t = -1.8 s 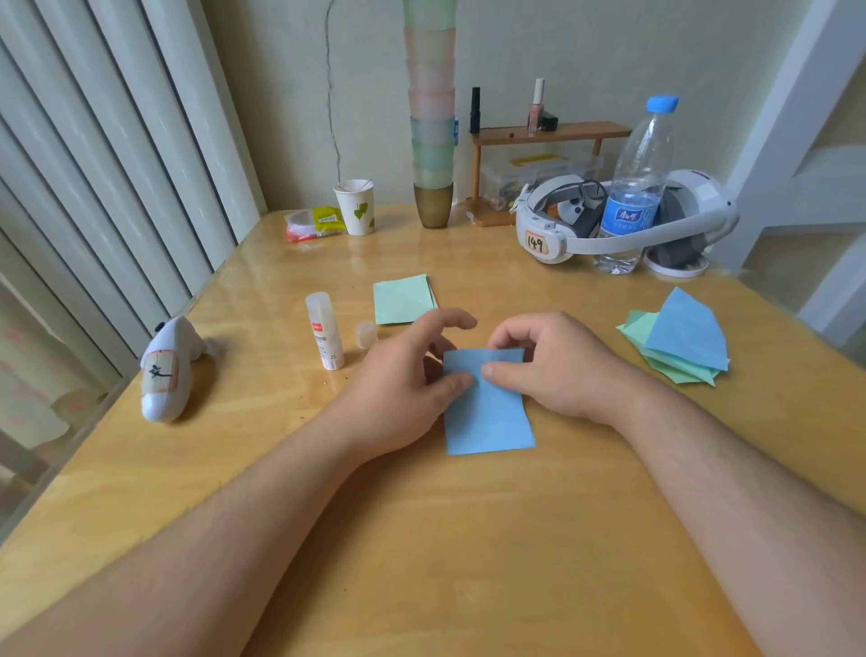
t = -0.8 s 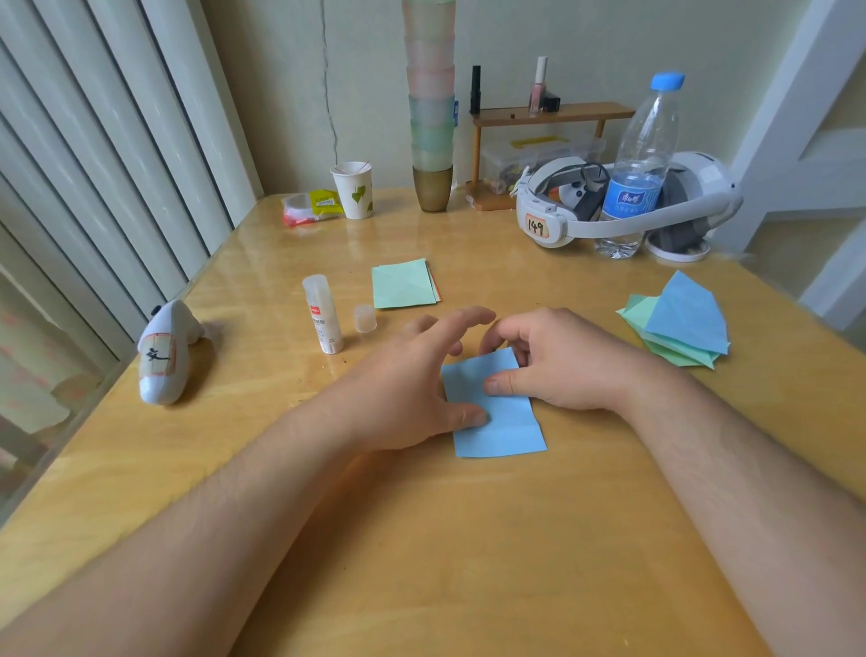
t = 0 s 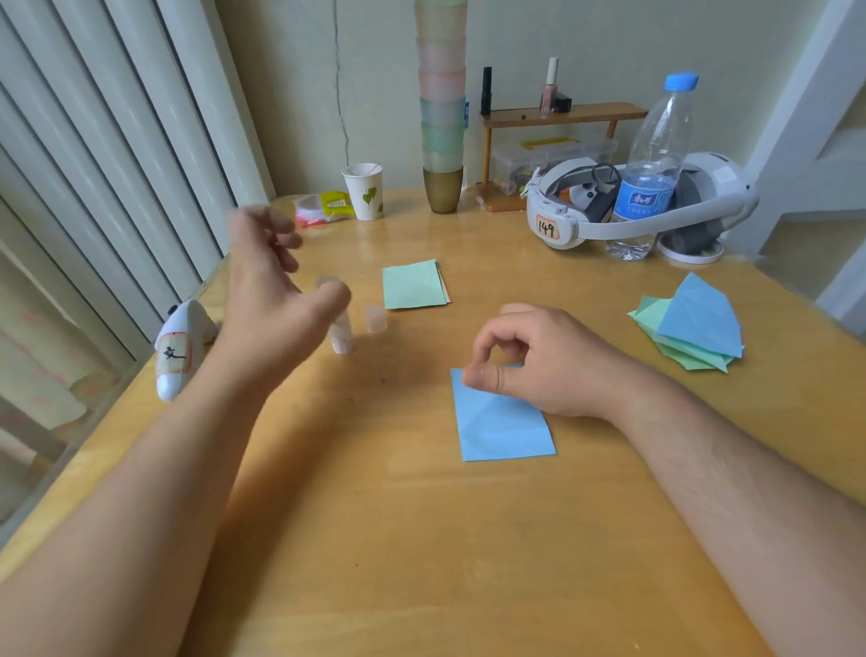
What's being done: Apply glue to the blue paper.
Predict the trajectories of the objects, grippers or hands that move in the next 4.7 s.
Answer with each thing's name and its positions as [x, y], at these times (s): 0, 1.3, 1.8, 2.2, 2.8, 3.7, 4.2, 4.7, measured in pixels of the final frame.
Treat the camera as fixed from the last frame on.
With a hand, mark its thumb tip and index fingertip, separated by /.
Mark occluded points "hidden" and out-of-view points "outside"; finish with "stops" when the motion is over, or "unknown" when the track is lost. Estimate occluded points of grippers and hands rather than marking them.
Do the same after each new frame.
white glue stick: [337, 321] [514, 284] [574, 266] [503, 322] [481, 339] [528, 330] [499, 315] [470, 337]
left hand: [335, 288]/[295, 232] [430, 362]/[442, 343] [472, 401]/[430, 379] [473, 399]/[427, 381] [465, 396]/[425, 365] stops
right hand: [462, 376]/[480, 367] [507, 298]/[524, 279] [587, 230]/[567, 270] [460, 330]/[484, 333] [440, 354]/[483, 348] [501, 346]/[527, 342] [463, 323]/[478, 322] [438, 340]/[466, 347]

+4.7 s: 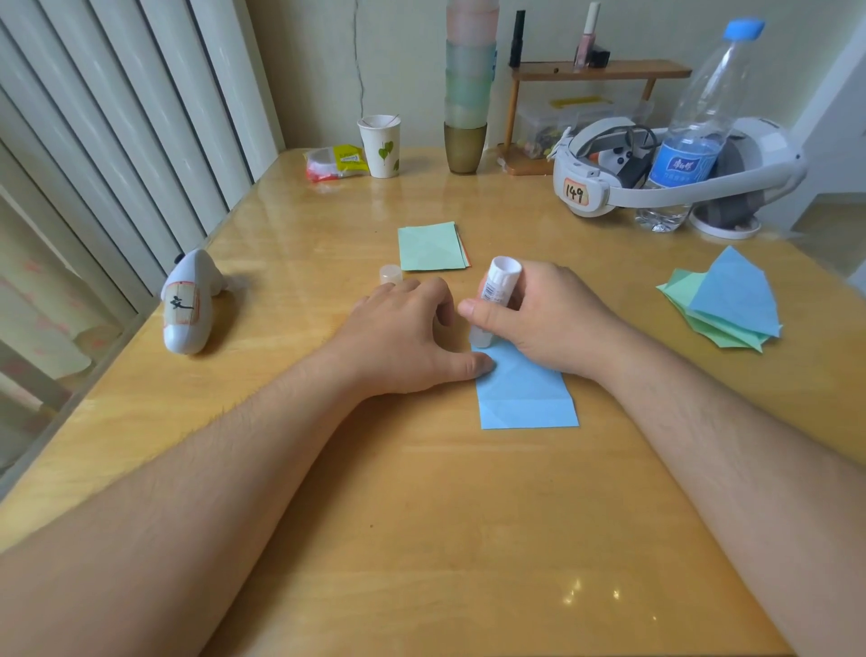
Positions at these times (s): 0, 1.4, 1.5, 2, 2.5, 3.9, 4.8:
white glue stick: [492, 301] [512, 286] [500, 296] [533, 308] [563, 293] [552, 308] [494, 314]
left hand: [489, 359]/[445, 325] [488, 363]/[444, 326] [489, 361]/[444, 326] [487, 364]/[445, 326] [487, 364]/[445, 325] [493, 371]/[447, 328] [495, 377]/[448, 330]
right hand: [460, 303]/[487, 312] [476, 280]/[508, 300] [464, 294]/[496, 307] [499, 314]/[531, 318] [534, 284]/[568, 310] [517, 309]/[543, 320] [460, 319]/[487, 325]

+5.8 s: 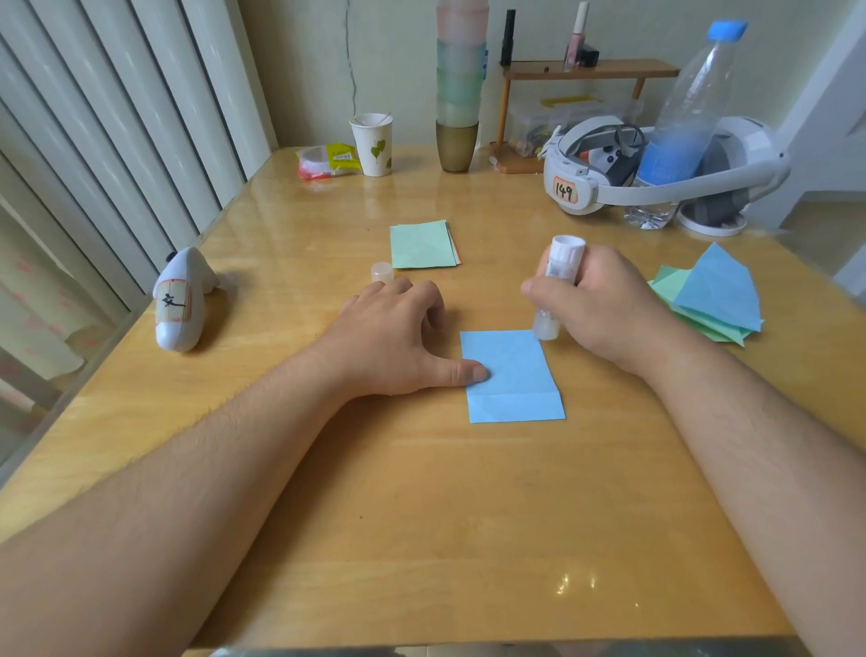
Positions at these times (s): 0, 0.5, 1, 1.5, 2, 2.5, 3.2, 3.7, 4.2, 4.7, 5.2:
white glue stick: [556, 286] [486, 310] [526, 315] [544, 311] [500, 309] [493, 320] [553, 314] [493, 317] [535, 325] [554, 319] [491, 324]
left hand: [485, 371]/[438, 329] [484, 375]/[441, 326] [482, 377]/[438, 329] [482, 377]/[436, 330] [486, 378]/[440, 318] [482, 390]/[451, 308] [482, 387]/[468, 329] [483, 390]/[464, 328] stops
right hand: [520, 281]/[544, 301] [452, 319]/[476, 320] [493, 325]/[509, 325] [517, 319]/[534, 324] [468, 314]/[490, 319] [460, 331]/[480, 331] [522, 320]/[536, 323] [459, 327]/[480, 327] [502, 338]/[515, 335] [520, 324]/[540, 330] [457, 333]/[481, 334]

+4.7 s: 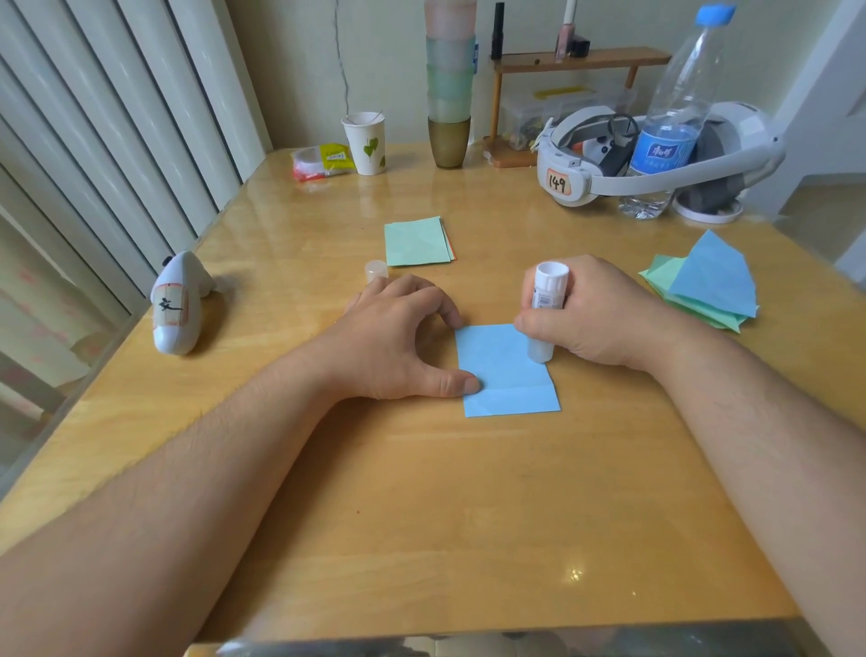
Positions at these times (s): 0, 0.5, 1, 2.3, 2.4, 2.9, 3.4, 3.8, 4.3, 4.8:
white glue stick: [547, 310] [483, 317] [486, 324] [488, 325] [484, 329] [531, 329] [555, 320] [491, 327] [482, 336] [543, 328]
left hand: [475, 385]/[461, 326] [477, 389]/[457, 324] [476, 390]/[457, 329] [480, 400]/[466, 327] [480, 400]/[463, 326] [480, 397]/[464, 327] [479, 398]/[465, 328] [473, 408]/[469, 325] stops
right hand: [514, 317]/[533, 322] [450, 328]/[474, 327] [452, 344]/[474, 336] [456, 335]/[482, 333] [452, 342]/[479, 338] [498, 345]/[523, 340] [528, 325]/[559, 324] [454, 334]/[487, 335] [454, 346]/[485, 339] [514, 338]/[546, 335]

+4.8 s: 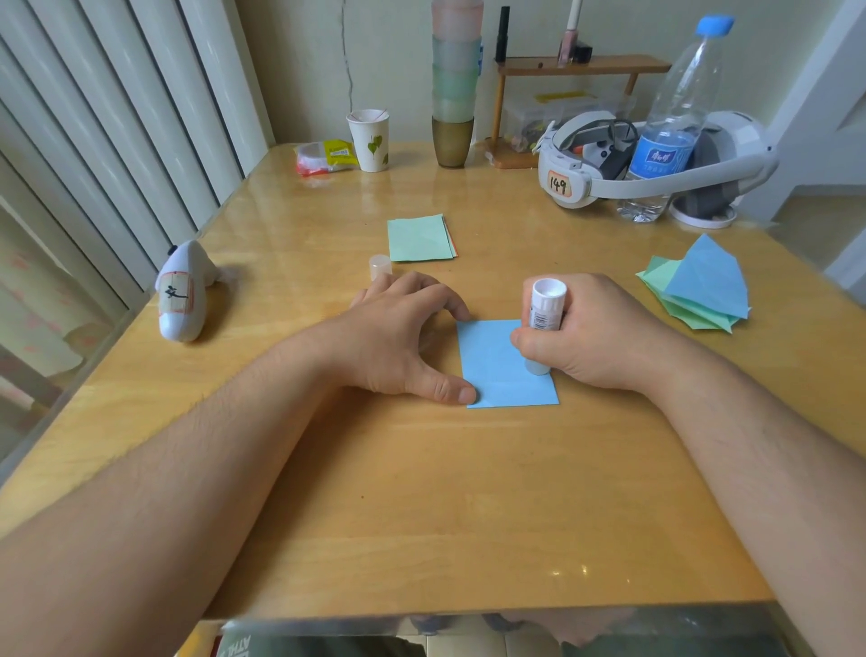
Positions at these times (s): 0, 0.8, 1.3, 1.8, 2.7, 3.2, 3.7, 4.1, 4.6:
white glue stick: [544, 324] [489, 335] [536, 335] [555, 331] [489, 345] [552, 337] [543, 317] [494, 348] [540, 344]
left hand: [475, 397]/[470, 322] [458, 354]/[461, 309] [473, 373]/[464, 316] [473, 372]/[464, 316] [462, 355]/[461, 309] [466, 360]/[462, 308] [470, 364]/[466, 311] [469, 377]/[467, 314] [469, 376]/[466, 317]
right hand: [515, 333]/[546, 330] [457, 348]/[487, 345] [506, 352]/[521, 349] [530, 348]/[548, 345] [455, 361]/[483, 357] [521, 357]/[545, 349] [507, 324]/[530, 326] [461, 366]/[490, 360] [514, 364]/[531, 358]

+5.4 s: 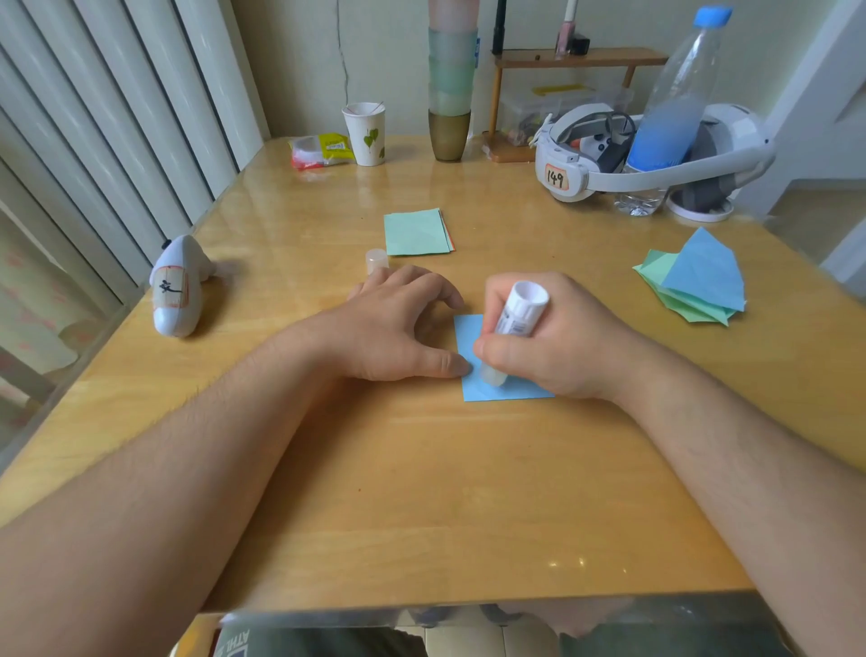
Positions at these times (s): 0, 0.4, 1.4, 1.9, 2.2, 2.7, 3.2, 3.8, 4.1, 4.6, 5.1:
white glue stick: [513, 331] [494, 346] [586, 298] [498, 267] [468, 307] [466, 286] [480, 283] [465, 284] [486, 260] [476, 313] [489, 350]
left hand: [468, 368]/[463, 312] [467, 371]/[463, 310] [467, 376]/[464, 308] [470, 363]/[445, 290] [469, 368]/[444, 297] [469, 365]/[443, 280] [469, 366]/[441, 283] [471, 365]/[444, 282] [465, 361]/[442, 282] [442, 319]/[436, 285] [461, 349]/[444, 286]
right hand: [480, 345]/[500, 340] [464, 366]/[488, 357] [553, 317]/[563, 314] [455, 271]/[476, 283] [436, 310]/[466, 312] [431, 297]/[457, 294] [444, 282]/[472, 292] [431, 296]/[456, 293] [454, 261]/[485, 267] [440, 327]/[472, 324] [449, 359]/[484, 358]

